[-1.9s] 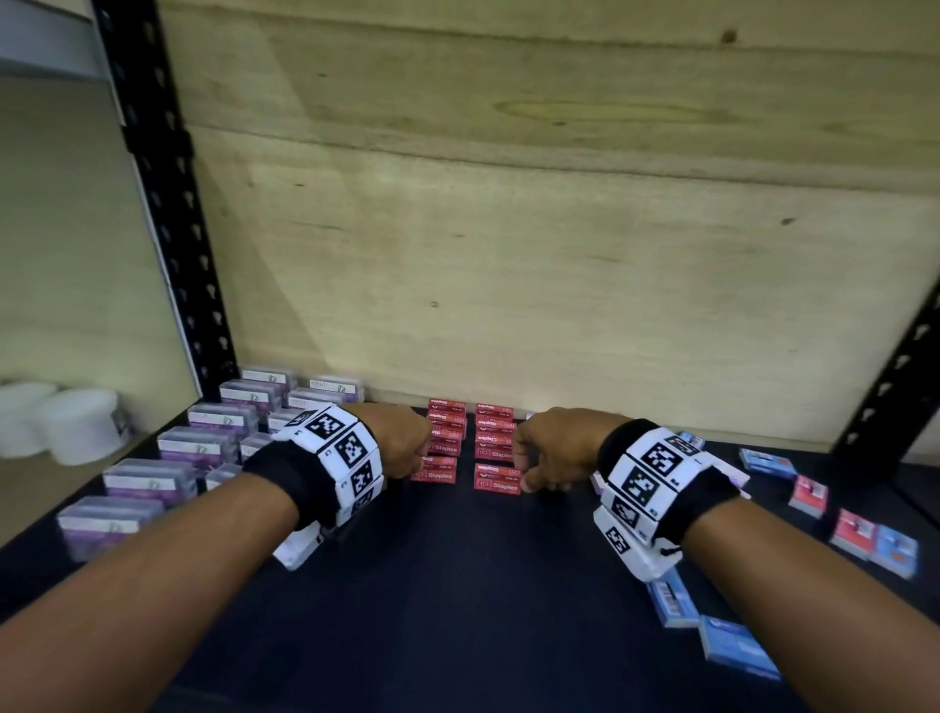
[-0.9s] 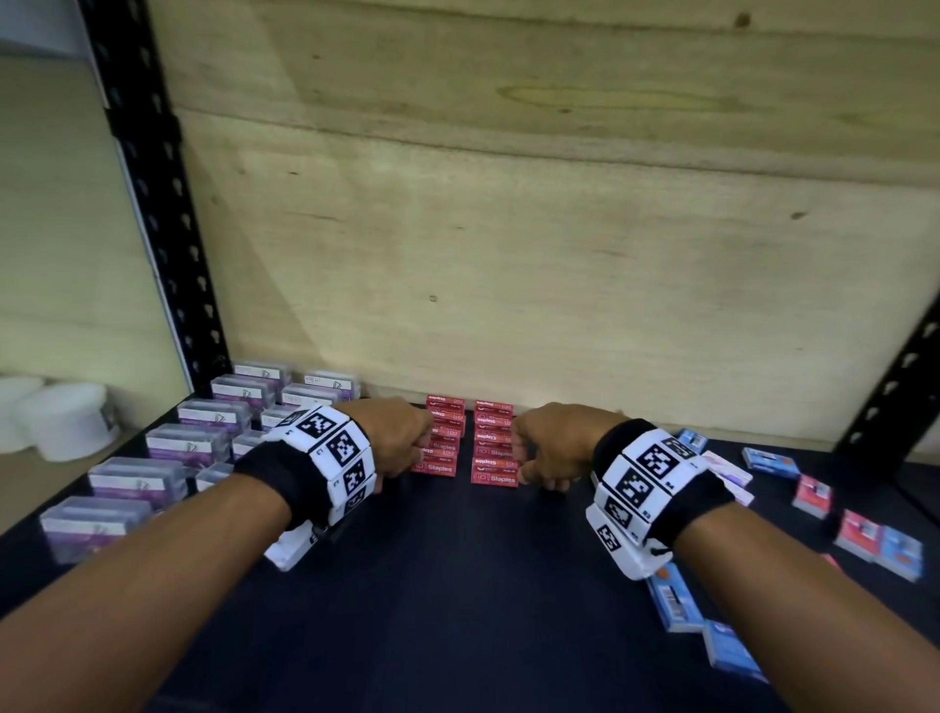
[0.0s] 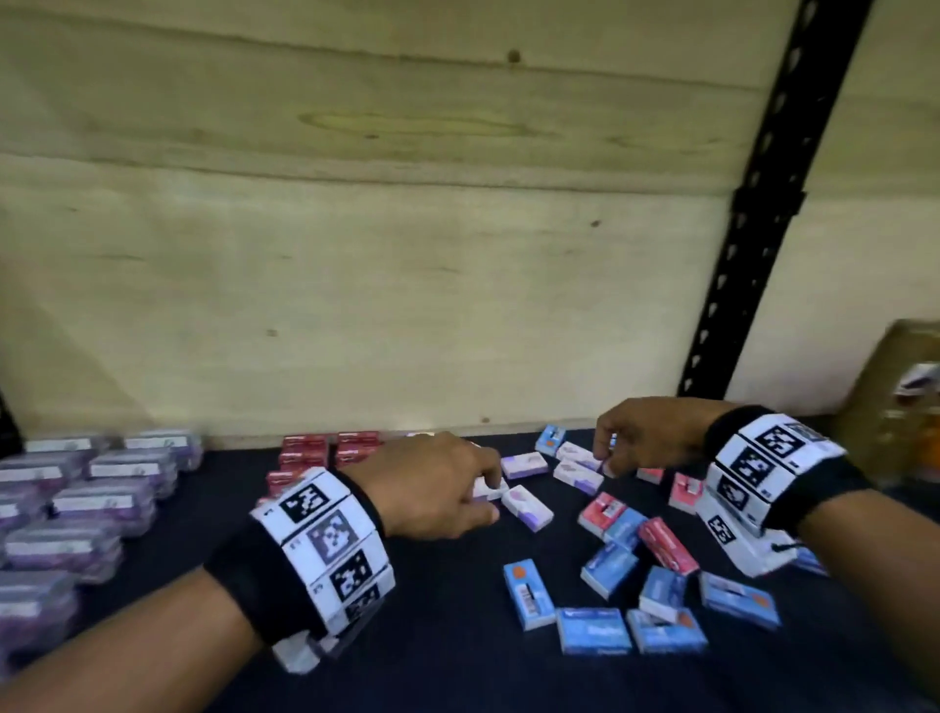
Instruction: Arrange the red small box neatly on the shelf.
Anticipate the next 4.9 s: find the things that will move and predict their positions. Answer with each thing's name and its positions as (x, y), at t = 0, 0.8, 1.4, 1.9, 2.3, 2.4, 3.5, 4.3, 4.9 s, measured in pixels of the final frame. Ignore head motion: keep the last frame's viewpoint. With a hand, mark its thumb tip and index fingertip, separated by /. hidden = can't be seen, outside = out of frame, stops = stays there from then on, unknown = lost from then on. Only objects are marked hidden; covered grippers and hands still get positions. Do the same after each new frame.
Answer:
red staples box: (601, 513) (604, 512) (577, 483) (393, 497) (307, 554) (295, 556) (280, 543) (287, 538) (289, 533)
red staples box: (668, 545) (672, 549) (671, 509) (511, 507) (402, 539) (386, 539) (355, 535) (348, 534) (347, 537)
left hand: (504, 512)/(501, 484) (595, 534)/(625, 494) (586, 503)/(611, 450) (401, 528)/(416, 498) (290, 564)/(324, 538) (275, 564)/(312, 533) (262, 539)/(254, 522) (266, 538)/(260, 514) (274, 540)/(263, 492)
right hand: (602, 474)/(600, 461) (647, 550)/(644, 525) (652, 489)/(676, 487) (502, 489)/(521, 483) (418, 525)/(416, 524) (401, 530)/(403, 526) (381, 526)/(388, 524) (375, 523)/(379, 520) (390, 534)/(389, 511)

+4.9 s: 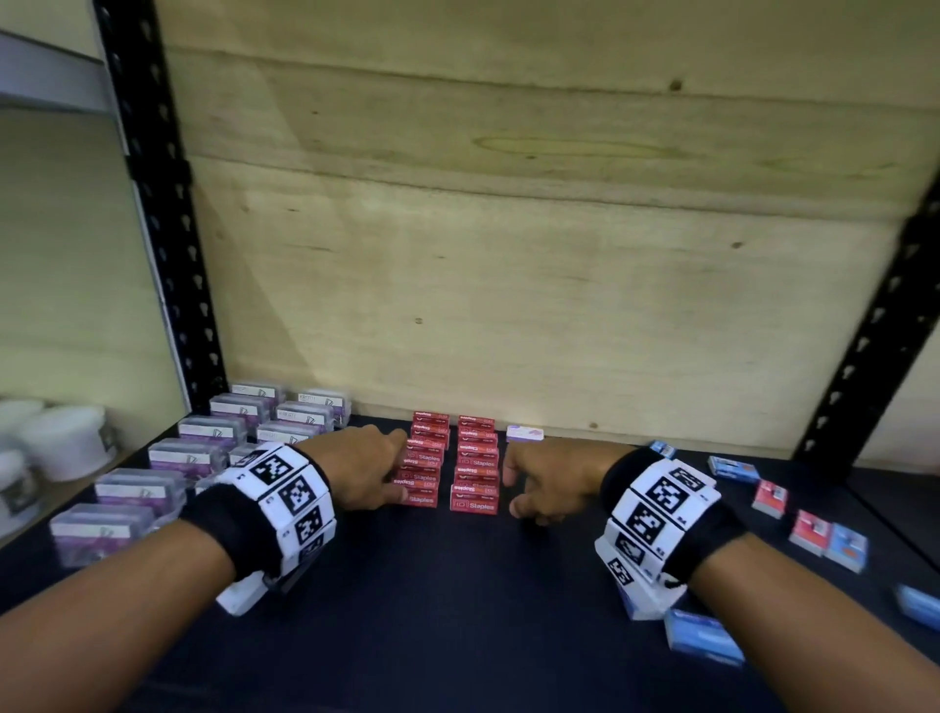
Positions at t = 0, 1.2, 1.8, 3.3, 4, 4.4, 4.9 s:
red staples box: (770, 498) (770, 498) (770, 496) (432, 528) (401, 545) (408, 527) (364, 533)
red staples box: (811, 532) (811, 532) (815, 517) (540, 509) (505, 533) (501, 535) (455, 545)
left hand: (414, 491)/(404, 452) (763, 510)/(768, 475) (767, 515)/(754, 486) (436, 520)/(408, 527) (423, 549)/(451, 520) (409, 522)/(440, 501) (349, 535)/(356, 519)
right hand: (507, 507)/(507, 488) (817, 551)/(831, 537) (819, 538)/(827, 520) (543, 514)/(557, 520) (513, 553)/(523, 533) (511, 547)/(519, 533) (465, 551)/(473, 541)

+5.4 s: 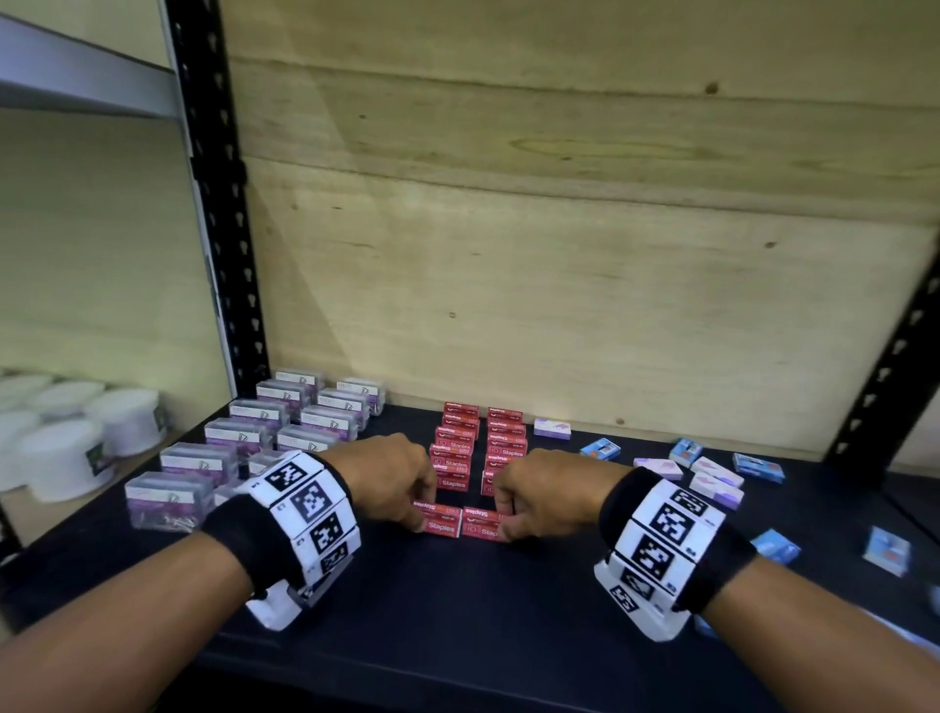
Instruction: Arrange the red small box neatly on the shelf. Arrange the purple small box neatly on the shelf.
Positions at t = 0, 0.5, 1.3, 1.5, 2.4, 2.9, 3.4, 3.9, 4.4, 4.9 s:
red staples box: (438, 520) (429, 508) stops
small purple and white box: (552, 428) (552, 428) (552, 428) (552, 428) (563, 434) (554, 441) (717, 472) (816, 517) (800, 517) (800, 517)
small purple and white box: (658, 468) (658, 468) (658, 468) (658, 468) (655, 468) (696, 458) (852, 498) (856, 501) (848, 503) (848, 503)
left hand: (430, 526)/(430, 511) (423, 514)/(422, 502) (460, 466)/(454, 448) (514, 428)/(507, 416) (551, 430)/(560, 420) (543, 436)/(569, 427) (721, 471)/(732, 462) (817, 520)/(811, 492) (749, 476)/(738, 466) (652, 498)/(670, 482)
right hand: (498, 533)/(507, 522) (504, 522)/(513, 514) (579, 491)/(580, 467) (649, 457)/(650, 443) (672, 482)/(664, 463) (709, 475)/(706, 454) (864, 519)/(876, 507) (876, 520)/(878, 503) (861, 512)/(857, 490) (738, 506)/(750, 487)

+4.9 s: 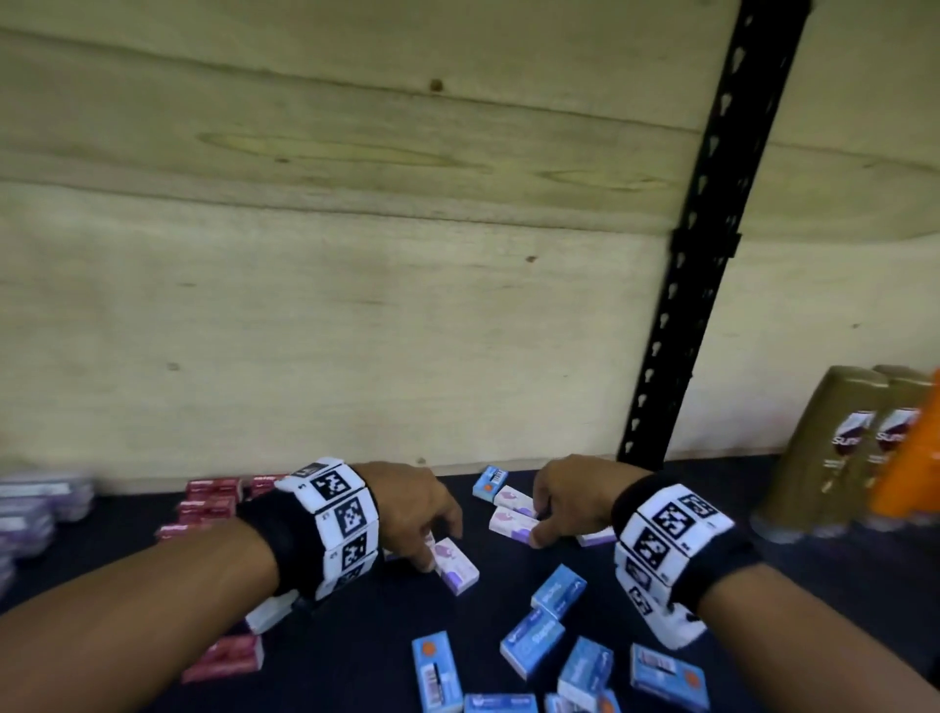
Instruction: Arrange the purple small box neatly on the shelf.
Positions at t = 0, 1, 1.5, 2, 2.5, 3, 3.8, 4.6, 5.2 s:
small purple and white box: hidden hidden hidden (409, 544) (444, 528) (611, 544) (607, 559) hidden hidden
small purple and white box: (454, 565) (579, 508) (580, 505) (580, 505) (580, 505) (580, 505) (580, 505) hidden hidden
small purple and white box: (514, 525) (633, 487) (624, 483) (624, 483) (624, 483) (624, 483) (624, 483) hidden hidden
small purple and white box: (515, 501) hidden hidden (516, 503) (524, 499) (647, 520) (635, 505) hidden hidden
left hand: (437, 563)/(463, 532) (580, 516)/(546, 495) (567, 501)/(532, 497) (448, 528)/(422, 507) (449, 543)/(428, 518) (614, 566)/(580, 532) (562, 530)/(525, 511) (405, 522)/(374, 497) (398, 533)/(381, 492)
right hand: (531, 545)/(546, 515) (639, 507)/(672, 494) (626, 497)/(658, 494) (529, 511)/(544, 491) (536, 514)/(546, 494) (658, 540)/(668, 519) (653, 523)/(648, 497) (512, 490)/(474, 472) (486, 496)/(477, 492)

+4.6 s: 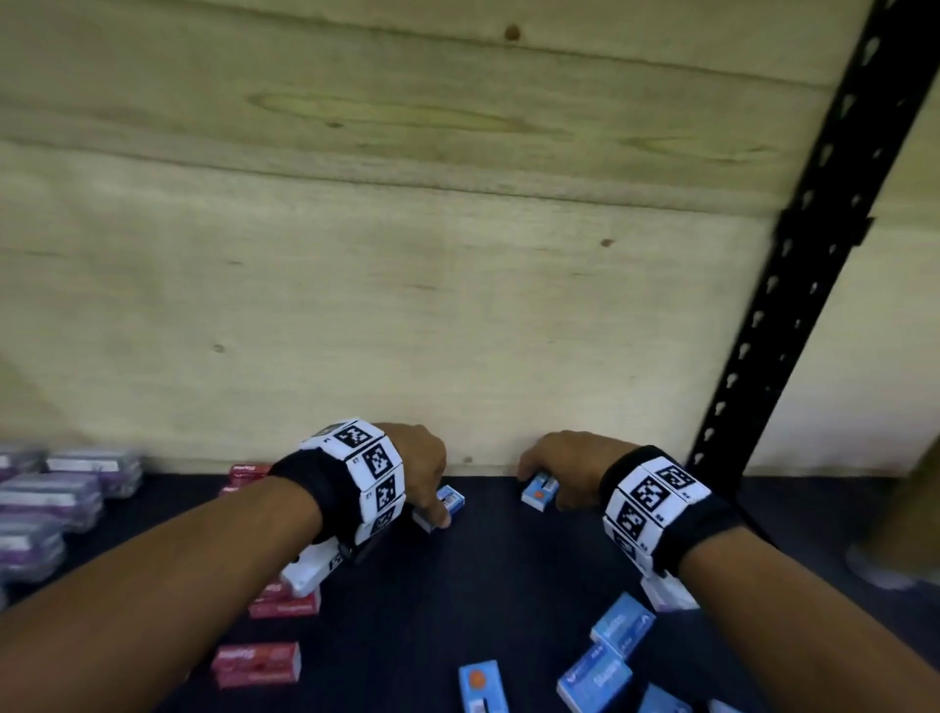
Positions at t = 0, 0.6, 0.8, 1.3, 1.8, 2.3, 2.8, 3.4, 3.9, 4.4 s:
blue staples box: (445, 504) (448, 504) (446, 505) (431, 491) (438, 486) stops
blue staples box: (539, 491) (530, 499) (540, 496) (536, 492) (530, 488) (506, 483) stops
left hand: (450, 527)/(417, 495) (443, 538)/(425, 492) (436, 527)/(417, 493) (423, 468)/(414, 474) (432, 477)/(422, 473) (427, 469)/(423, 466) (431, 467)/(429, 464) (414, 487)/(424, 447) (455, 647)/(499, 626) (462, 711)/(498, 669)
right hand: (567, 499)/(524, 475) (538, 505)/(527, 498) (538, 487)/(540, 490) (548, 493)/(551, 482) (549, 484)/(544, 473) (526, 478)/(522, 467) (517, 478)/(516, 467) (540, 514)/(542, 481) (633, 602)/(592, 581) (643, 651)/(617, 598)

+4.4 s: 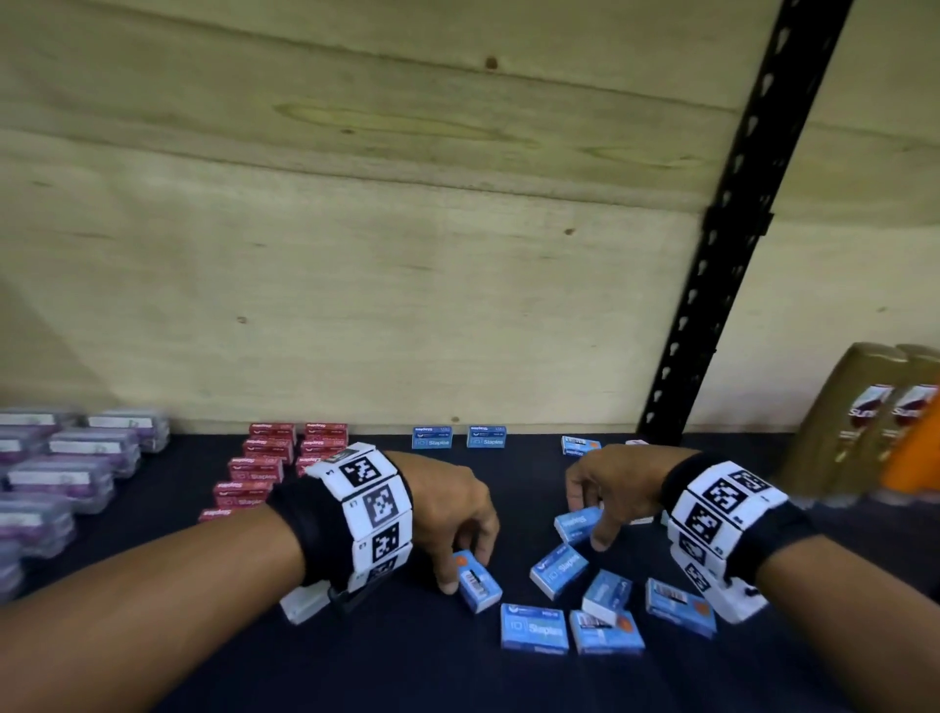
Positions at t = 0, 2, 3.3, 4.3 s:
blue staples box with orange dot: (474, 581) (442, 458) stops
blue staples box: (579, 523) (491, 453) stops
wide blue staples box: (533, 628) (533, 628) (533, 628) (479, 589)
left hand: (457, 587)/(484, 563) (416, 448)/(410, 441) (446, 465)/(434, 449) (454, 588)/(462, 565)
right hand: (597, 549)/(579, 514) (496, 446)/(492, 435) (534, 489)/(541, 477) (574, 573)/(549, 549)

